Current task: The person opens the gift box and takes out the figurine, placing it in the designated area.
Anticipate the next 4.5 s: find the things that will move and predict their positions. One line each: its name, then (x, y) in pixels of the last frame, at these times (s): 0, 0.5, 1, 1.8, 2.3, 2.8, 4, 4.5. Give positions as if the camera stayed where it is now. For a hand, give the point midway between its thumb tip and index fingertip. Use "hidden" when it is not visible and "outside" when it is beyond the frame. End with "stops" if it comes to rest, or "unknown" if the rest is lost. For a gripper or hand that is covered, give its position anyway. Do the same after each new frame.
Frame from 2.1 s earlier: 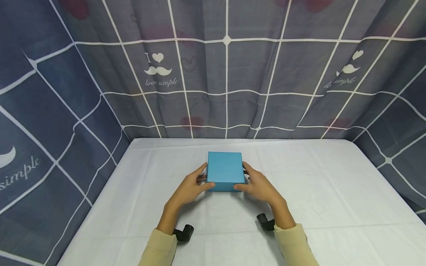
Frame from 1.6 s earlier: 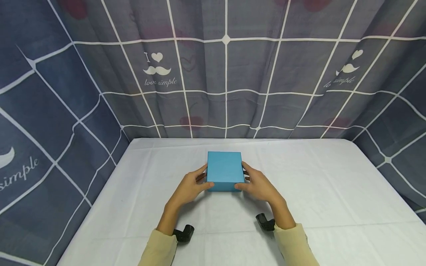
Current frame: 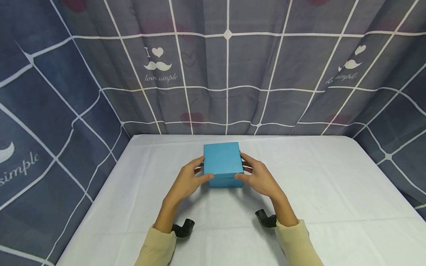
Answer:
blue gift box lid: (223, 160) (217, 159) (212, 161) (202, 165) (199, 166) (186, 168) (175, 170) (176, 172)
left hand: (207, 165) (204, 168) (203, 171) (196, 176) (191, 177) (181, 161) (154, 172) (157, 175)
right hand: (236, 164) (230, 162) (221, 165) (208, 172) (200, 170) (186, 168) (184, 185) (184, 187)

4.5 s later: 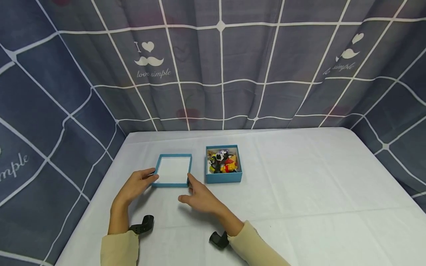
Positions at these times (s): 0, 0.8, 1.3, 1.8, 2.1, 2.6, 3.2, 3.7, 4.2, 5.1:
left hand: (153, 173) (151, 167) (172, 159) (198, 164) (207, 165) stops
right hand: (181, 185) (181, 183) (197, 171) (220, 157) (223, 156) (220, 156) (220, 151) (219, 150) (219, 148) (215, 150)

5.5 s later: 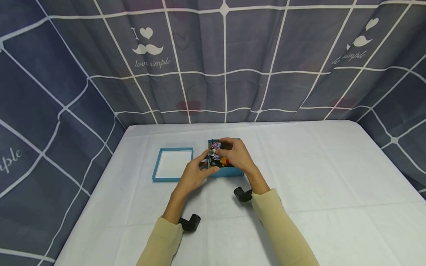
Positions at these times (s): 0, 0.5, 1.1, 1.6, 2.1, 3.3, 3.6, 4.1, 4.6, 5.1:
black and purple Kuromi figurine: (217, 148) (217, 148) (218, 147) (222, 145) (222, 146) (241, 141) (251, 140) (256, 144) (257, 147) (257, 148)
right hand: (215, 146) (214, 149) (216, 147) (220, 143) (220, 144) (240, 140) (251, 139) (255, 144) (257, 147) (257, 147)

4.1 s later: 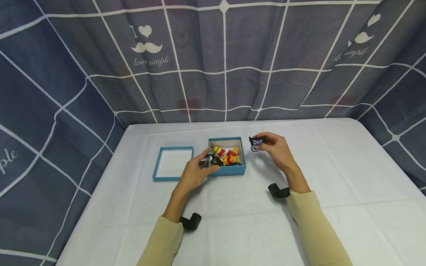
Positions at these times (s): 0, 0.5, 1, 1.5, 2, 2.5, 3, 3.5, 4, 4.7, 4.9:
right hand: (256, 142) (257, 145) (257, 146) (256, 146) (258, 146) (258, 146) (259, 146) (267, 139) (268, 133) (246, 139) (238, 146)

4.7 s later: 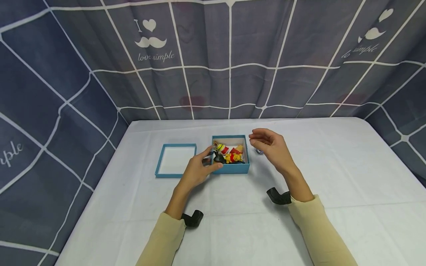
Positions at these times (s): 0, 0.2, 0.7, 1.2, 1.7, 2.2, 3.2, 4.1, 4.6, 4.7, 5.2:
yellow and red Winnie the Pooh figurine: (234, 157) (234, 157) (234, 157) (231, 154) (230, 155) (230, 156) (228, 157) (226, 154) stops
right hand: (250, 137) (242, 144) (233, 151) (228, 147) (228, 149) (226, 153) stops

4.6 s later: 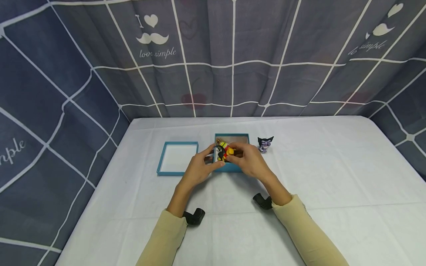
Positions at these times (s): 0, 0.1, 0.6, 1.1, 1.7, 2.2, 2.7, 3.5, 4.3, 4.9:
yellow and red Winnie the Pooh figurine: (228, 153) (228, 153) (228, 152) (229, 151) (238, 145) (249, 141) (261, 137) (277, 138) (281, 142) (277, 146)
right hand: (226, 153) (226, 153) (226, 152) (227, 151) (236, 144) (247, 139) (259, 135) (276, 136) (281, 140) (277, 145)

